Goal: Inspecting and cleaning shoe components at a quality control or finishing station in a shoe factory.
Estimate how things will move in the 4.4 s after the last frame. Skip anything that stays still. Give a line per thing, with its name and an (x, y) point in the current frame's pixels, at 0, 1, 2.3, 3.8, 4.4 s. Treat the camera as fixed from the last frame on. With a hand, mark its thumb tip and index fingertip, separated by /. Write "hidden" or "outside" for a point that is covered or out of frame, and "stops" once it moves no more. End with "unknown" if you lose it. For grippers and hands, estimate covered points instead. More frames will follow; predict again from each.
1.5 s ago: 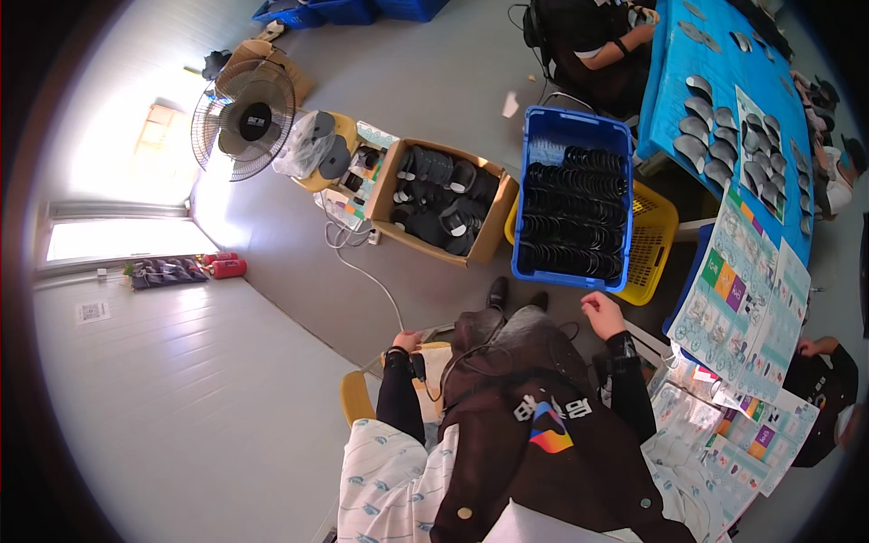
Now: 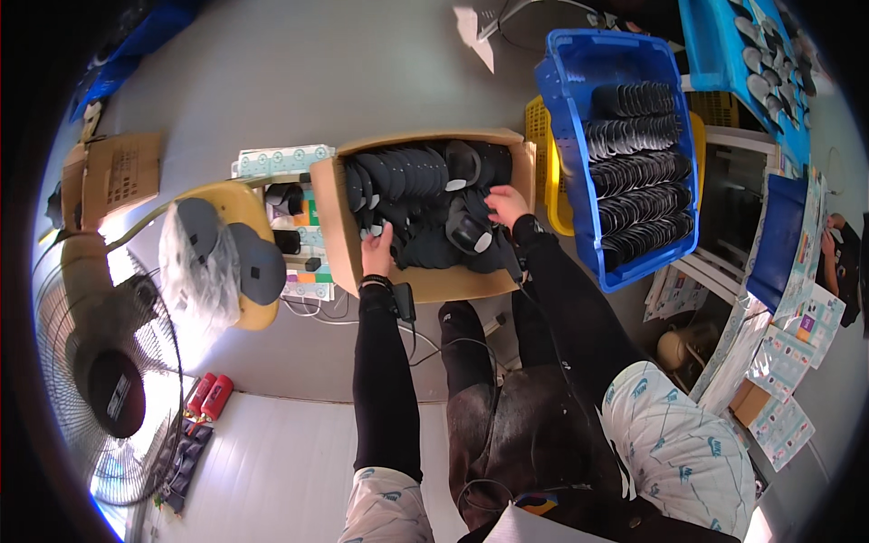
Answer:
stack of black shoe pieces: (414, 172) (406, 178) (753, 384) (759, 303) (761, 304)
left hand: (390, 220)/(376, 228) (382, 171)/(365, 176) (757, 362)/(756, 315) (755, 309)/(764, 288) (739, 291)/(739, 282)
right hand: (484, 194)/(488, 186) (438, 175)/(440, 166) (726, 410)/(730, 386) (744, 299)/(740, 305) (728, 350)/(731, 345)

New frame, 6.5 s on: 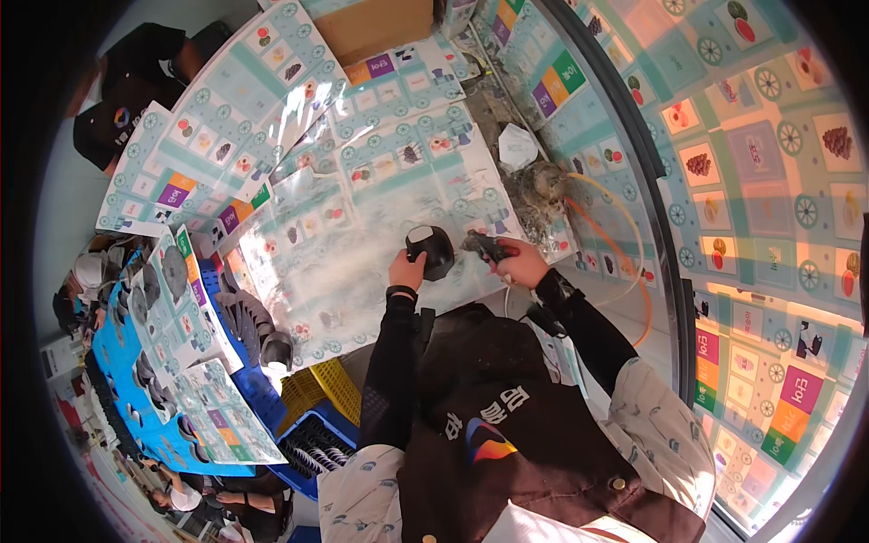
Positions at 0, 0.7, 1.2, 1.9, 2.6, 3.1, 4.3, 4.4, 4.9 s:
curved black shoe piece: (430, 251) (428, 252) (432, 252) (432, 252) (433, 252) (433, 252) (448, 244) (389, 258) (434, 244)
spray gun with orange hose: (486, 247) (453, 241) (466, 255) (464, 269) (457, 242) (449, 245) (522, 237) (482, 231) (506, 243)
left hand: (423, 250)/(411, 249) (416, 254)/(410, 251) (418, 253)/(414, 249) (417, 253)/(413, 250) (400, 256)/(398, 255) (368, 270)/(370, 268) (426, 232)/(381, 232) (410, 233)/(358, 245) (457, 238)/(394, 238)
right hand: (501, 264)/(488, 247) (463, 249)/(461, 243) (480, 258)/(477, 251) (478, 267)/(468, 258) (464, 253)/(458, 240) (464, 256)/(449, 242) (519, 250)/(517, 225) (499, 252)/(498, 228) (521, 266)/(519, 251)

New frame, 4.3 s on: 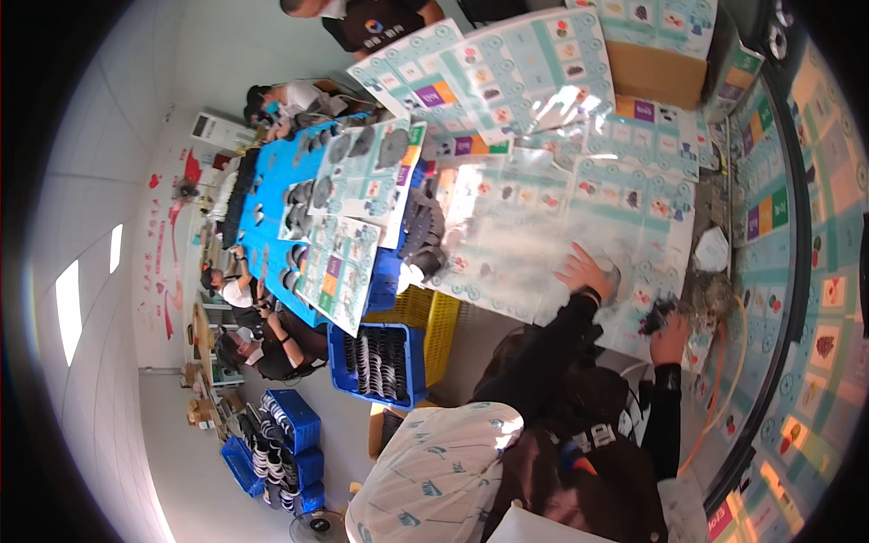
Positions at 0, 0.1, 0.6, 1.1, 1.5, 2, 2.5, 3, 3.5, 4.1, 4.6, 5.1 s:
curved black shoe piece: (603, 278) (552, 257) (591, 271) (552, 228) (332, 247) (291, 265) (289, 278) (301, 247) (297, 253) (303, 249) stops
curved black shoe piece: hidden hidden hidden hidden hidden hidden hidden hidden hidden (447, 254) (403, 302) (347, 340)
spray gun with orange hose: (660, 318) (633, 290) (646, 312) (654, 312) stops
printed picture sheet: (337, 271) (337, 271) (337, 271) (337, 271) (337, 271) (337, 271) (312, 281) (321, 287) (329, 288) stops
left hand: (591, 260)/(557, 236) (579, 252)/(534, 233) (612, 281)/(564, 247) (553, 252)/(517, 203) (350, 256)/(312, 235) (305, 267)/(276, 261) (305, 276)/(277, 275) (313, 256)/(287, 239) (314, 254)/(282, 247) (367, 360)/(360, 352) (382, 355)/(383, 354) (344, 351)/(342, 343)
right hand: (651, 326)/(663, 304) (636, 316)/(648, 295) (644, 339)/(651, 325) (657, 346)/(660, 335) (630, 318)/(632, 308) (445, 285)/(446, 280) (365, 252)/(370, 239) (369, 256)/(373, 243) (413, 269)/(416, 264) (439, 257)/(446, 239) (411, 300)/(415, 292) (350, 344)/(350, 328)

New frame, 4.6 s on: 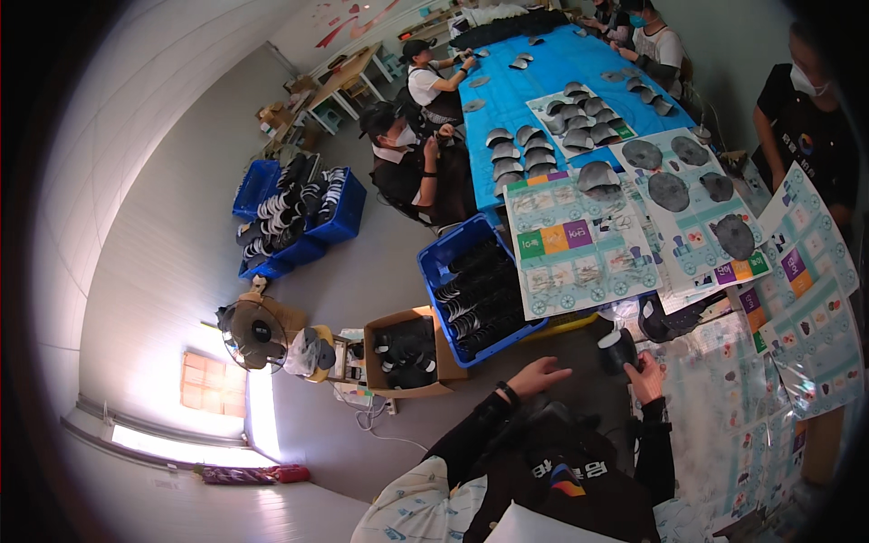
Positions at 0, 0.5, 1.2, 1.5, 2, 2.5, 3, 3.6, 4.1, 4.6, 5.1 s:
curved black shoe piece: (618, 352) (568, 350) (511, 342) (496, 342) (480, 339) (490, 345) (535, 382) (631, 477) (640, 483) (649, 500) (678, 505)
left hand: (563, 369)/(554, 356) (569, 350)/(573, 336) (527, 346)/(533, 332) (518, 347)/(526, 335) (503, 341)/(509, 333) (501, 347)/(502, 345) (531, 374)/(535, 370) (602, 460)/(608, 451) (622, 454)/(627, 443) (642, 477)/(644, 468) (671, 486)/(673, 475)
right hand: (625, 362)/(634, 361) (586, 359)/(599, 344) (545, 352)/(566, 337) (534, 353)/(554, 337) (521, 365)/(533, 347) (473, 402)/(480, 364) (523, 449)/(533, 426) (542, 493)/(563, 452) outside outside outside

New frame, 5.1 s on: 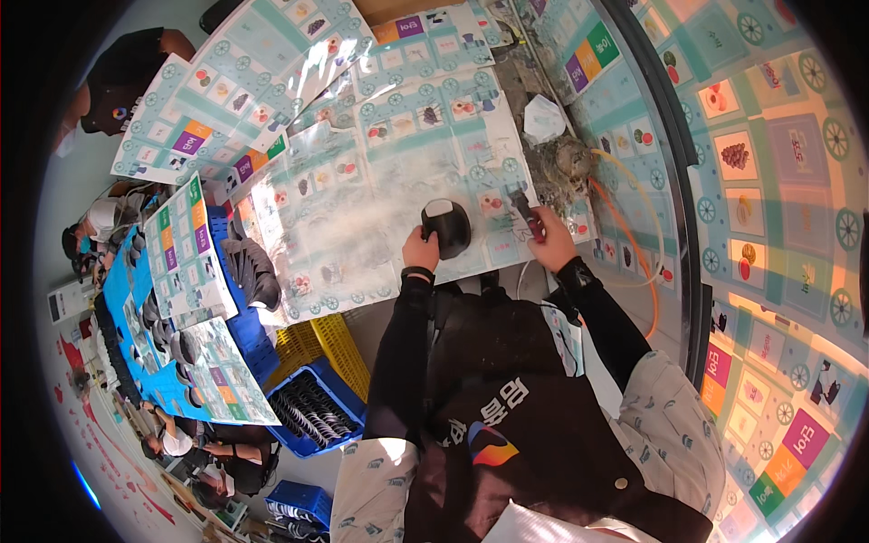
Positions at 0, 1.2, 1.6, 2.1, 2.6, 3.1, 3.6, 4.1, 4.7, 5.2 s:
curved black shoe piece: (445, 227) (447, 221) (447, 221) (448, 221) (448, 221) (445, 220) (445, 220) (443, 214) (309, 277) (194, 355)
spray gun with orange hose: (525, 212) (481, 218) (480, 223) (480, 241) (475, 229) (468, 223) (475, 217) (522, 221) (518, 226) (523, 228)
left hand: (435, 228)/(426, 224) (430, 224)/(429, 217) (425, 225)/(424, 217) (427, 224)/(424, 218) (426, 222)/(423, 219) (377, 248)/(377, 242) (368, 243)/(367, 237) (465, 210)/(397, 212) (339, 269)/(273, 267) (213, 349)/(177, 354)
right hand: (532, 231)/(531, 209) (491, 229)/(491, 224) (491, 232)/(489, 225) (493, 243)/(490, 240) (488, 241)/(478, 233) (474, 234)/(465, 225) (482, 228)/(472, 216) (523, 235)/(528, 220) (516, 234)/(513, 224) (466, 253)/(459, 243)

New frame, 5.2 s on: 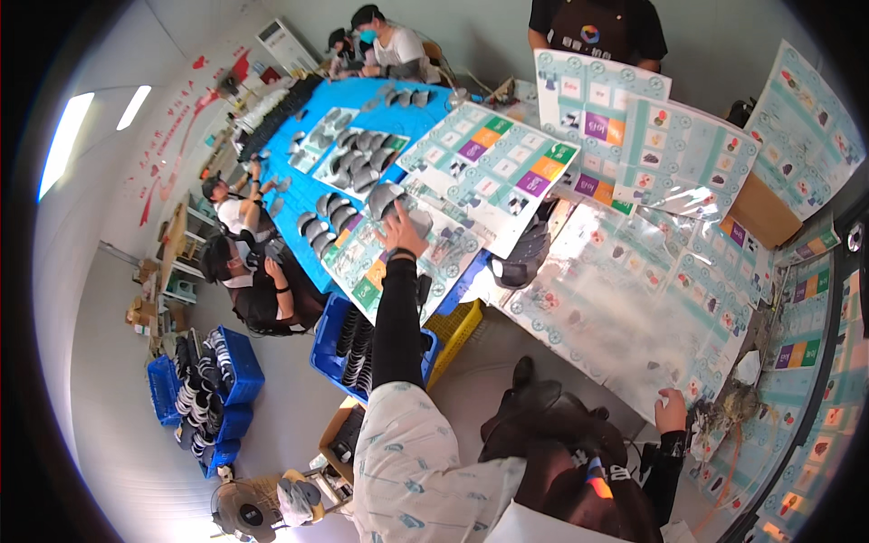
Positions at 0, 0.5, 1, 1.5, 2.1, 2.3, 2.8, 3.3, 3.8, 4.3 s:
curved black shoe piece: (413, 221) (408, 204) (404, 210) stops
curved black shoe piece: hidden hidden hidden (511, 281) (509, 304) (577, 360) (656, 378) stops
spray gun with orange hose: (698, 414) (698, 414) (698, 414) (698, 414) (698, 414) (694, 410) (714, 415) (710, 388) (700, 394) (706, 396)
left hand: (424, 238)/(395, 199) (420, 219)/(397, 184) (478, 254)/(469, 240) (511, 277)/(513, 287) (504, 310)/(496, 308) (570, 357)/(565, 350) (652, 371)/(649, 359) (650, 361)/(644, 353) stops
right hand: (659, 400)/(662, 391) (642, 395)/(646, 386) (634, 387)/(639, 377) (632, 416)/(637, 409) (664, 444)/(668, 439) (674, 428)/(691, 415) (691, 429)/(696, 418) (693, 397)/(693, 388) (691, 402)/(688, 397) (690, 405)/(688, 400)

